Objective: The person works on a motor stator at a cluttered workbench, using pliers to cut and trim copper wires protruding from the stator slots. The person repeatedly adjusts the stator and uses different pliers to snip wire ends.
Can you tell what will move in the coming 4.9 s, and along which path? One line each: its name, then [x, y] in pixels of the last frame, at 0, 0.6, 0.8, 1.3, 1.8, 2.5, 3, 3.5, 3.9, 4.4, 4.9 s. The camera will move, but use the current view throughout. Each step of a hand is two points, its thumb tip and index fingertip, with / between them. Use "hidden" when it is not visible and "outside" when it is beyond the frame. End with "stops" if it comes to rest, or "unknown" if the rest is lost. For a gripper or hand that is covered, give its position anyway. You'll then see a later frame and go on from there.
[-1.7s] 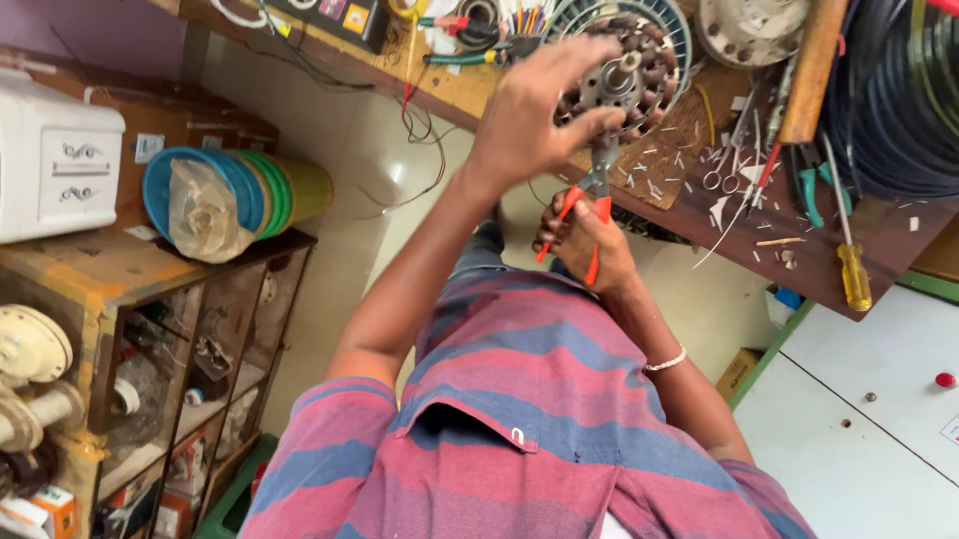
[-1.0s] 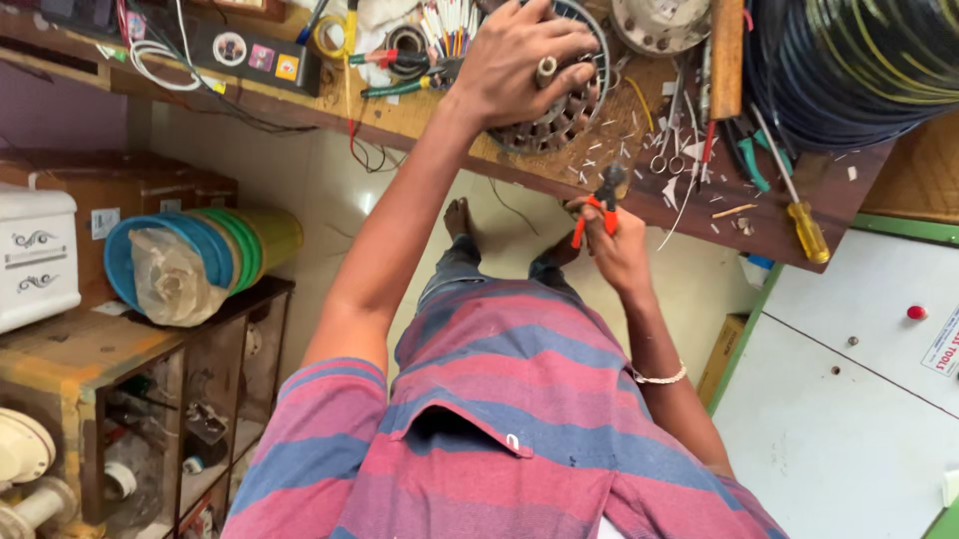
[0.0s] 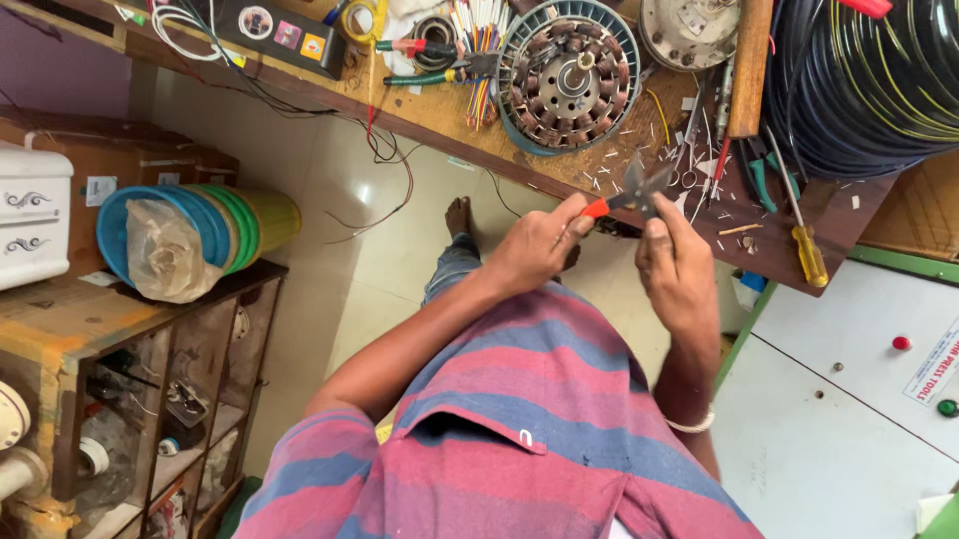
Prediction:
orange-handled cutting pliers: [629, 201] [577, 169] [575, 164] [573, 149] [557, 152] [569, 166] [567, 160] [613, 205] [582, 169] [571, 158] [570, 152]
round motor stator with copper windings: [569, 81] [570, 63] [566, 60] [576, 64] [557, 60] [562, 67] [565, 60] [562, 69] [563, 71] [566, 63] [578, 55]
left hand: [591, 221]/[586, 219] [558, 81]/[558, 10] [594, 73]/[598, 7] [616, 43]/outside [605, 57]/[592, 1] [539, 216]/[516, 231] [569, 65]/outside [601, 37]/outside [529, 98]/[524, 73] [609, 54]/[607, 6] [622, 41]/[610, 11]
right hand: [649, 217]/[642, 190] [602, 177]/[584, 166] [602, 171]/[578, 173] [594, 152]/[580, 158] [582, 169]/[571, 158] [578, 182]/[535, 182] [549, 181]/[564, 178] [588, 216]/[575, 190] [595, 193]/[592, 177] [595, 171]/[574, 179] [598, 168]/[574, 179]

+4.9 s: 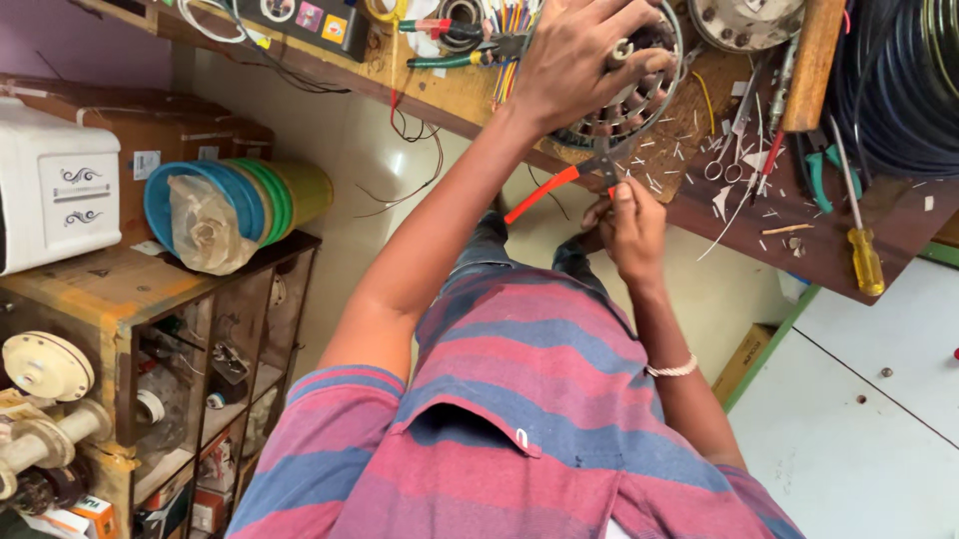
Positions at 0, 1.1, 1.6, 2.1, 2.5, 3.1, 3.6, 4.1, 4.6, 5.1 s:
orange-handled cutting pliers: [596, 168] [590, 162] [600, 177] [592, 191] [650, 229] [619, 217] [601, 179] [600, 164] [584, 179] [575, 188]
round motor stator with copper windings: [611, 75] [606, 96] [606, 96] [606, 96] [606, 96] [606, 96] [589, 97] stops
left hand: [660, 63]/[650, 29] [584, 96]/[563, 42] [564, 229]/[532, 235] [594, 179]/[593, 136] [600, 216]/[599, 179] [577, 228]/[552, 158] [645, 70]/[630, 29] [639, 68]/[648, 5] [591, 98]/[576, 29] [547, 254]/[522, 262]
right hand: [624, 187]/[598, 195] [618, 193]/[612, 183] [620, 184]/[571, 189] [583, 204]/[599, 178] [629, 232]/[608, 203] [637, 248]/[637, 224] [631, 207]/[615, 198] [620, 177]/[612, 174] [614, 208]/[603, 209] [587, 214]/[535, 215]

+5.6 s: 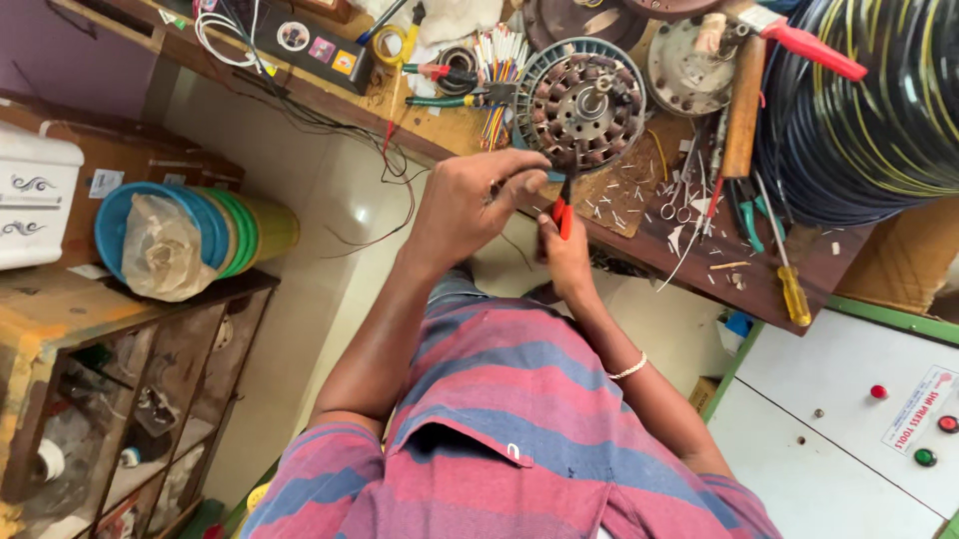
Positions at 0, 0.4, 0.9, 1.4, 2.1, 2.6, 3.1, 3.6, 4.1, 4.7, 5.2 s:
orange-handled cutting pliers: [563, 202] [614, 226] [620, 229] [579, 191] [574, 187] [580, 212] [575, 195] [558, 219] [581, 206] [595, 251] [565, 211]
round motor stator with copper windings: [586, 108] [586, 108] [586, 108] [572, 107] [581, 112] [584, 122] [570, 118] [570, 118] [570, 118] [562, 110] [560, 108]
left hand: [540, 173]/[541, 156] [578, 198]/[579, 176] [589, 247]/[598, 214] [585, 126]/[580, 45] [622, 102]/[613, 58] [625, 119]/[629, 85] [524, 207]/[508, 203] [553, 241]/[533, 243] [545, 161]/[539, 129] [598, 95]/[599, 44] [602, 100]/[591, 59]
right hand: [543, 217]/[544, 217] [610, 220]/[587, 218] [626, 241]/[625, 222] [595, 207]/[577, 202] [594, 196]/[578, 191] [597, 225]/[606, 205] [590, 238]/[590, 202] [555, 241]/[531, 224] [580, 216]/[590, 203] [571, 271]/[580, 222] [581, 206]/[566, 229]

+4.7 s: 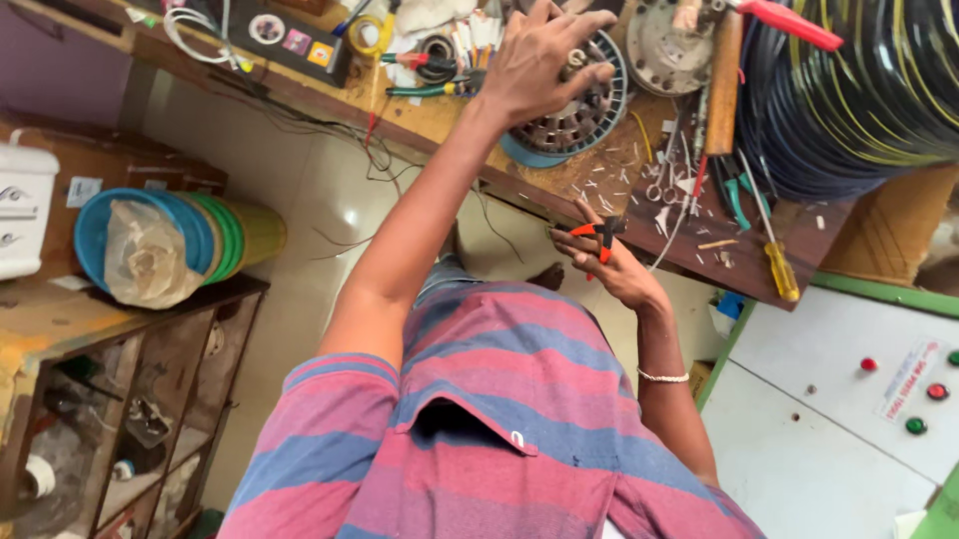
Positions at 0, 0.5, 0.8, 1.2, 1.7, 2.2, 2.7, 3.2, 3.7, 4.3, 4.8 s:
orange-handled cutting pliers: [601, 235] [571, 194] [571, 190] [578, 186] [574, 185] [570, 197] [570, 197] [572, 192] [560, 188] [566, 193] [569, 192]
left hand: [603, 73]/[603, 20] [607, 78]/[595, 37] [606, 76]/[593, 37] [605, 80]/[592, 43] [603, 80]/[590, 42] [605, 92]/[598, 47] stops
right hand: [578, 255]/[585, 207] [587, 189]/[571, 213] [588, 190]/[571, 213] [597, 178]/[588, 203] [574, 192]/[552, 202] [559, 202]/[540, 198] [581, 218]/[553, 214] [592, 201]/[558, 207] [575, 201]/[547, 188] [589, 195]/[541, 205] [554, 215]/[545, 230]

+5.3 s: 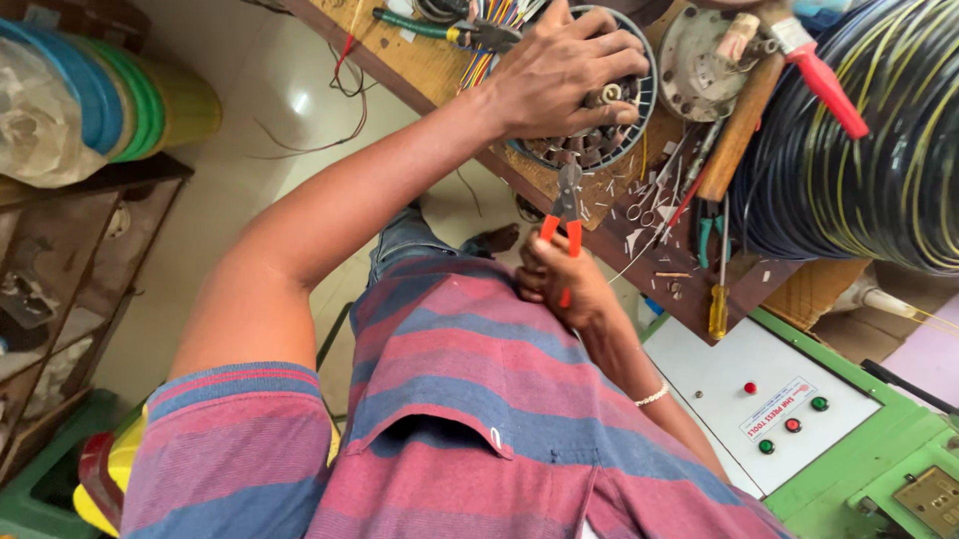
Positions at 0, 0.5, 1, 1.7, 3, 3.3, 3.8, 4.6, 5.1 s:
orange-handled cutting pliers: [565, 214] [570, 212] [623, 263] [586, 231] [561, 199] [550, 209] [539, 200] [589, 266] [588, 209]
right hand: [538, 242]/[536, 250] [550, 226]/[564, 228] [640, 291]/[630, 255] [613, 264]/[607, 236] [576, 234]/[564, 223] [550, 231]/[513, 222] [514, 217]/[517, 216] [574, 266]/[580, 229] [600, 243]/[596, 229]

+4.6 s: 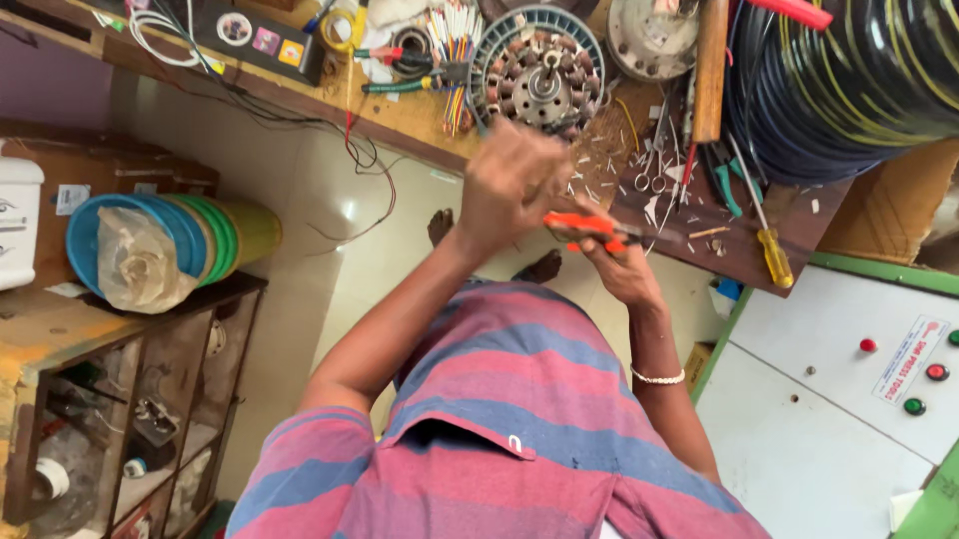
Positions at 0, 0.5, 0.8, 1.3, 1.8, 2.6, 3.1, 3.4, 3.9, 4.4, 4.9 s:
orange-handled cutting pliers: [599, 231] [574, 174] [559, 196] [558, 178] [551, 179] [530, 170] [552, 186] [553, 182] [622, 188] [568, 182] [551, 167]
round motor stator with copper windings: [542, 81] [542, 81] [542, 81] [551, 87] [543, 82] [522, 102] [522, 102] [522, 102] [522, 102] [506, 114] [520, 97]
left hand: [559, 158]/[547, 141] [564, 190]/[568, 176] [545, 192]/[530, 160] [596, 81]/[591, 28] [586, 73]/[583, 33] [525, 241]/[498, 258] [521, 218]/[527, 204] [517, 186]/[515, 174] [580, 225]/[581, 199] [542, 118]/[502, 38] [570, 65]/[548, 41]
right hand: [584, 234]/[580, 200] [594, 199]/[589, 190] [589, 216]/[574, 197] [591, 195]/[574, 201] [579, 205]/[582, 187] [548, 189]/[513, 189] [531, 214]/[532, 216] [554, 199]/[556, 198] [630, 206]/[621, 198] [591, 205]/[573, 197] [577, 184]/[564, 194]

